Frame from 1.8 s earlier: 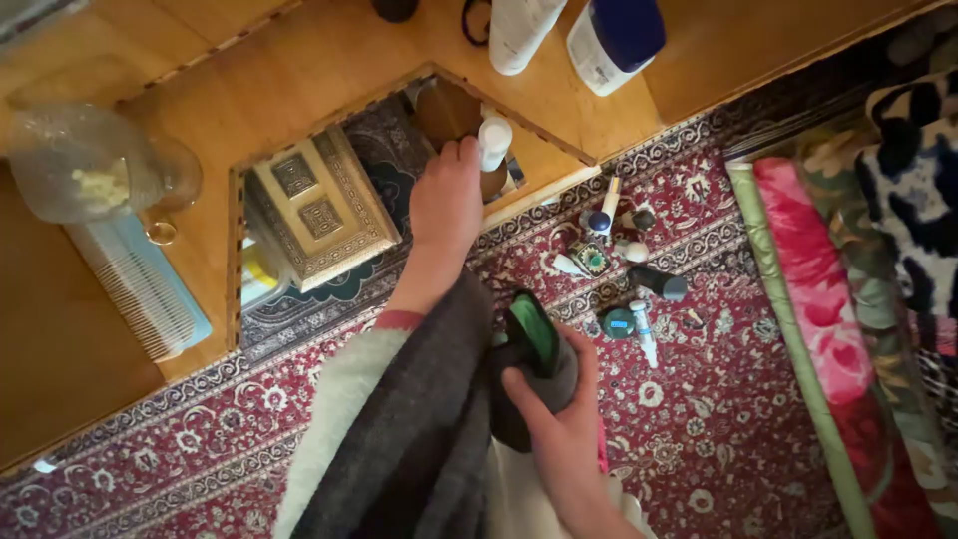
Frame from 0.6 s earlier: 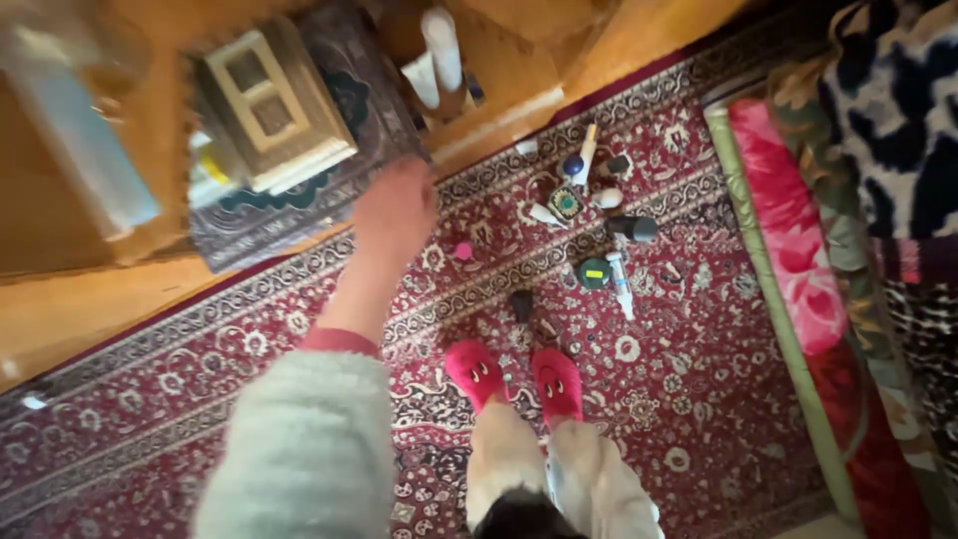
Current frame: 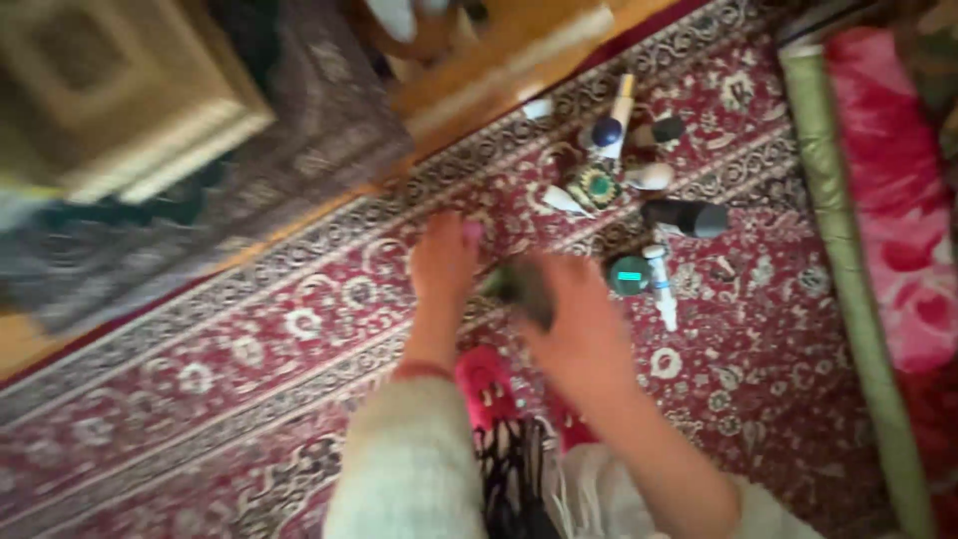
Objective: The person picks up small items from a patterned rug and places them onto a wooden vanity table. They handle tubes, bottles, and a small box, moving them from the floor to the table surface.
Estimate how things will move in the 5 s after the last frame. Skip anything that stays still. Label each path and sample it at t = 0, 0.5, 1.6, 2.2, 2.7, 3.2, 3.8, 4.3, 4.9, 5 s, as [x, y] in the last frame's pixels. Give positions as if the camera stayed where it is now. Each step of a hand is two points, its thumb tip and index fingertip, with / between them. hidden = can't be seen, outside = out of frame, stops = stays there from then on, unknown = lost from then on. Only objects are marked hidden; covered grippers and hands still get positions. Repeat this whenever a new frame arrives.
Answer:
gray and green cloth: [521, 290] hidden hidden hidden hidden hidden outside [707, 316] [714, 329] [714, 329]
small white tube: [392, 18] [392, 18] [392, 18] outside outside outside stops
pink bottle: [473, 232] [374, 3] [433, 10] stops
small black bottle: [539, 311] [539, 311] [539, 311] [539, 311] [539, 311] [539, 311] [539, 311] [539, 311] [539, 311] [558, 302]
left hand: [467, 236]/[455, 229] [404, 65]/[362, 13] [393, 2]/outside outside outside outside [557, 324]/[476, 291] [581, 292]/[568, 267] [555, 320]/[523, 308] [568, 309]/[543, 290]
right hand: [514, 322]/[525, 258] [496, 189]/[578, 81] [537, 144]/[602, 58] [511, 218]/[552, 141] [479, 244]/[525, 160] [488, 278]/[533, 188] outside/[578, 526] [636, 336]/[665, 296] [614, 310]/[630, 255] [605, 308]/[630, 258]

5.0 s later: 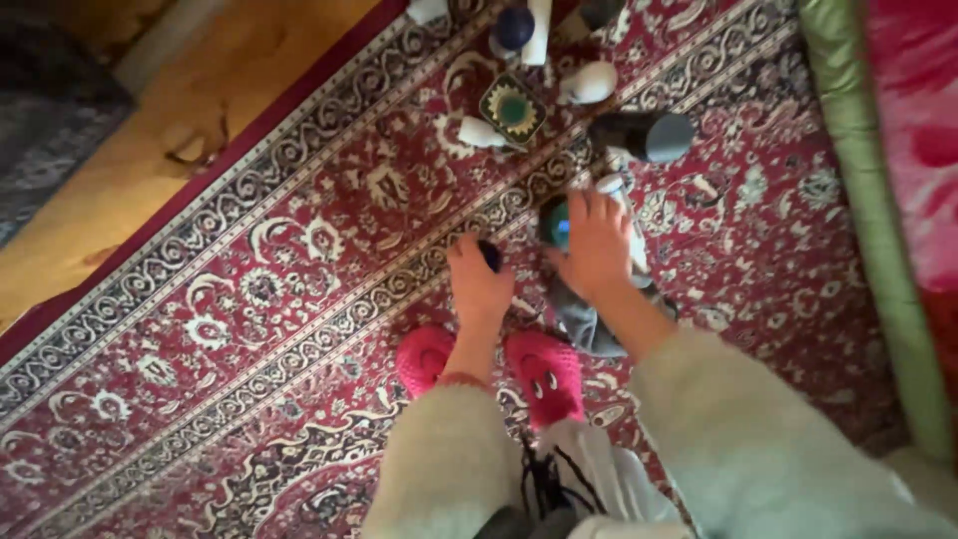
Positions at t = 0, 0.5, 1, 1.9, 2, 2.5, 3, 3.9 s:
gray and green cloth: [599, 317] [599, 317] [571, 299] hidden hidden [394, 105] [440, 136] outside
small black bottle: [488, 255] [496, 384] [449, 455] hidden hidden hidden hidden hidden
round dark green jar: [560, 223] [543, 271] [487, 269] hidden outside outside outside outside
left hand: [506, 259]/[476, 239] [532, 270]/[530, 247] [482, 263]/[499, 253] [50, 218]/[327, 238] outside/[285, 208] [111, 103]/[170, 125] [154, 56]/[178, 73] [460, 381]/[386, 297]
right hand: [552, 252]/[574, 185] [531, 318]/[560, 215] [594, 280]/[601, 238] [267, 354]/[277, 144] [283, 271]/[312, 109] outside outside [470, 209]/[511, 168]

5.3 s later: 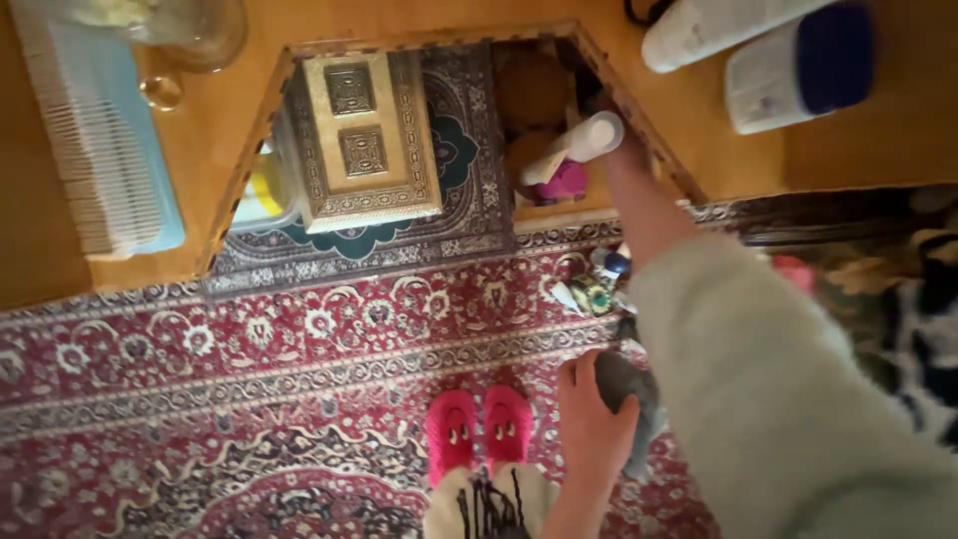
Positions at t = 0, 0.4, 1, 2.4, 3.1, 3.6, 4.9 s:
gray and green cloth: [629, 401] [604, 387] [581, 375] [650, 391] [550, 451] [544, 427] [566, 353]
black bottle with gray cap: [672, 348] [672, 348] [672, 348] hidden [550, 144] [536, 63] hidden
left hand: [628, 398]/[597, 350] [608, 390]/[576, 344] [581, 387]/[542, 355] [671, 452]/[660, 414] [535, 458]/[494, 438] [531, 443]/[494, 420] [558, 359]/[542, 334]
right hand: [597, 103]/[614, 86] [603, 169]/[616, 168] [589, 319]/[624, 291] [631, 420]/[635, 381] [551, 198]/[553, 95] [552, 148]/[525, 49] [598, 349]/[637, 331]

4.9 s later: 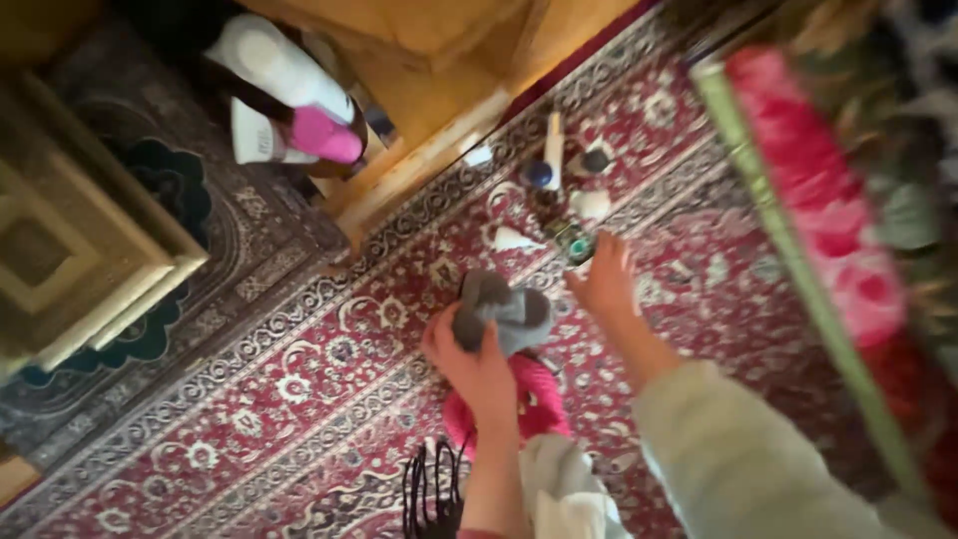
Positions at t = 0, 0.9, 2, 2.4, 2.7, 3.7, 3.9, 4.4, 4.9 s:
gray and green cloth: [501, 314] [577, 340] [516, 402] [539, 381] [513, 306] [513, 383] [573, 489] [439, 488] [429, 505]
ornate green and gold perfume bottle: [573, 243] hidden [523, 85] [497, 81] [474, 78] stops
bottle with round blue cap: [537, 174] [537, 174] [537, 174] [537, 174] [537, 174] [518, 278] [506, 337] [458, 254] [406, 140]
left hand: [497, 325]/[463, 308] [634, 388]/[624, 332] [491, 427]/[471, 408] [513, 413]/[491, 401] [502, 333]/[473, 329] [497, 358]/[485, 351] [496, 422]/[484, 386] [341, 497]/[359, 455] [332, 500]/[354, 460]
right hand: [567, 278]/[601, 236] [632, 384]/[633, 344] [473, 94]/[537, 50] [500, 168]/[534, 143] [549, 211]/[573, 167] [536, 415]/[526, 384] [466, 388]/[508, 311] [413, 276]/[452, 233] [391, 157]/[409, 106]

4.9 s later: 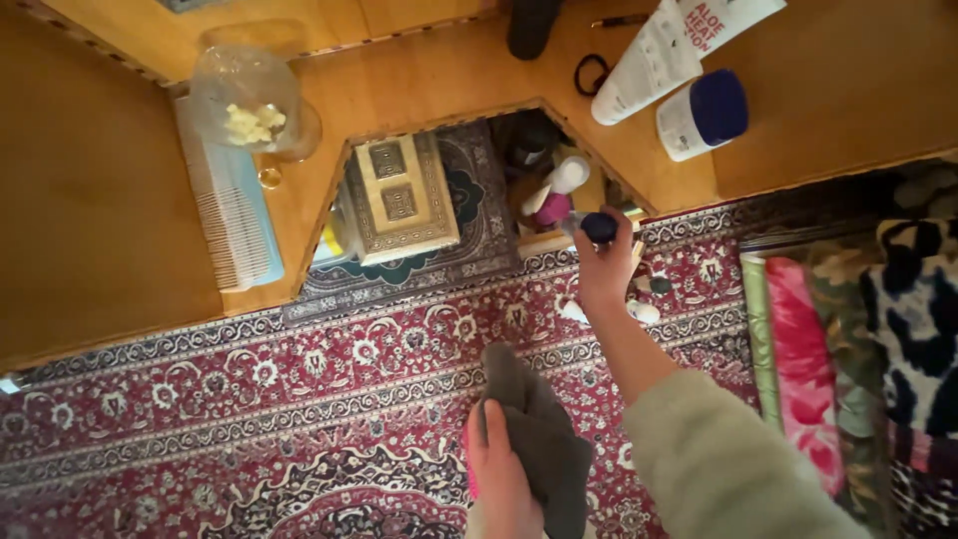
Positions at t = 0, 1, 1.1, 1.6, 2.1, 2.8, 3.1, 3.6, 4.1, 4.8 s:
gray and green cloth: [536, 437] [575, 418] [583, 393] [566, 292] [670, 368] [553, 416] [528, 420] [521, 401] [524, 396] [519, 342]
bottle with round blue cap: [596, 228] [556, 206] stops
slim white bottle with gold cap: [635, 258] [635, 258] [635, 258] [616, 264] [622, 405] [604, 286] [523, 208] hidden hidden [515, 117]
left hand: [488, 406]/[484, 397] [535, 378]/[526, 374] [548, 355]/[535, 350] [555, 280]/[537, 271] [633, 345]/[621, 344] [505, 380]/[501, 371] [490, 388]/[488, 380] [483, 370]/[492, 368] [487, 365]/[492, 362] [482, 309]/[481, 300]
right hand: [581, 232]/[602, 210] [593, 308]/[604, 292] [608, 315]/[615, 307] [592, 282]/[617, 278] [614, 411]/[609, 421] [572, 293]/[587, 293] [500, 212]/[507, 187] [507, 155]/[489, 145] [507, 151]/[501, 129] [487, 188]/[485, 152]

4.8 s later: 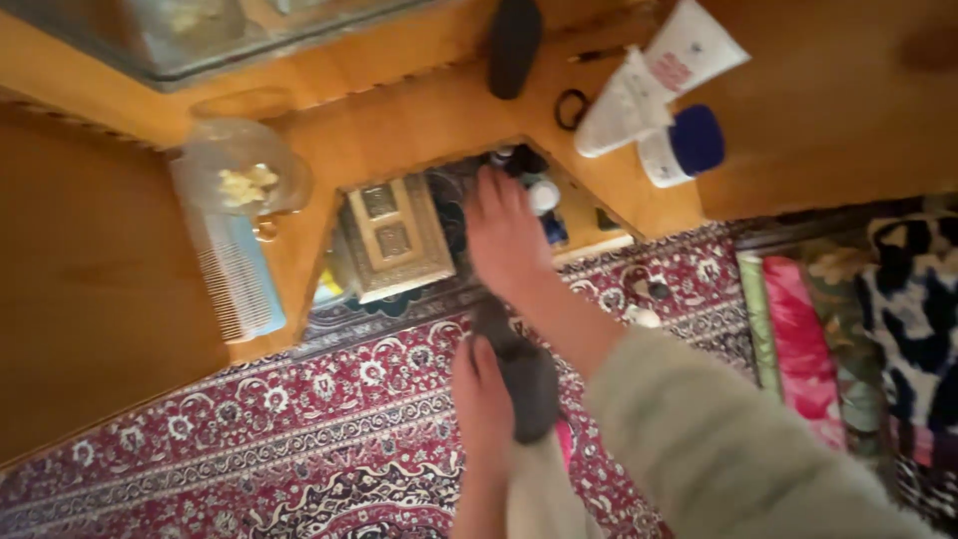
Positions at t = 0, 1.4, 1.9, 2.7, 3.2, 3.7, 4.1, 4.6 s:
gray and green cloth: [521, 374] [600, 327] [624, 378] [561, 374] [542, 359] [546, 358] [555, 323] [590, 324]
white roll-on bottle: [642, 317] [634, 326] [631, 400] [479, 196] [492, 158] [502, 161] [512, 164] [512, 164]
left hand: [482, 345]/[481, 333] [603, 359]/[593, 336] [571, 396]/[581, 393] [538, 372]/[538, 361] [528, 359]/[529, 349] [539, 354]/[537, 345] [541, 376]/[538, 370] [573, 326]/[566, 314]
right hand: [479, 225]/[475, 190] [617, 334]/[626, 323] [609, 410]/[606, 387] [500, 223]/[484, 192] [498, 191]/[490, 185] [490, 176]/[491, 165] [481, 249]/[468, 239] [629, 303]/[649, 278]

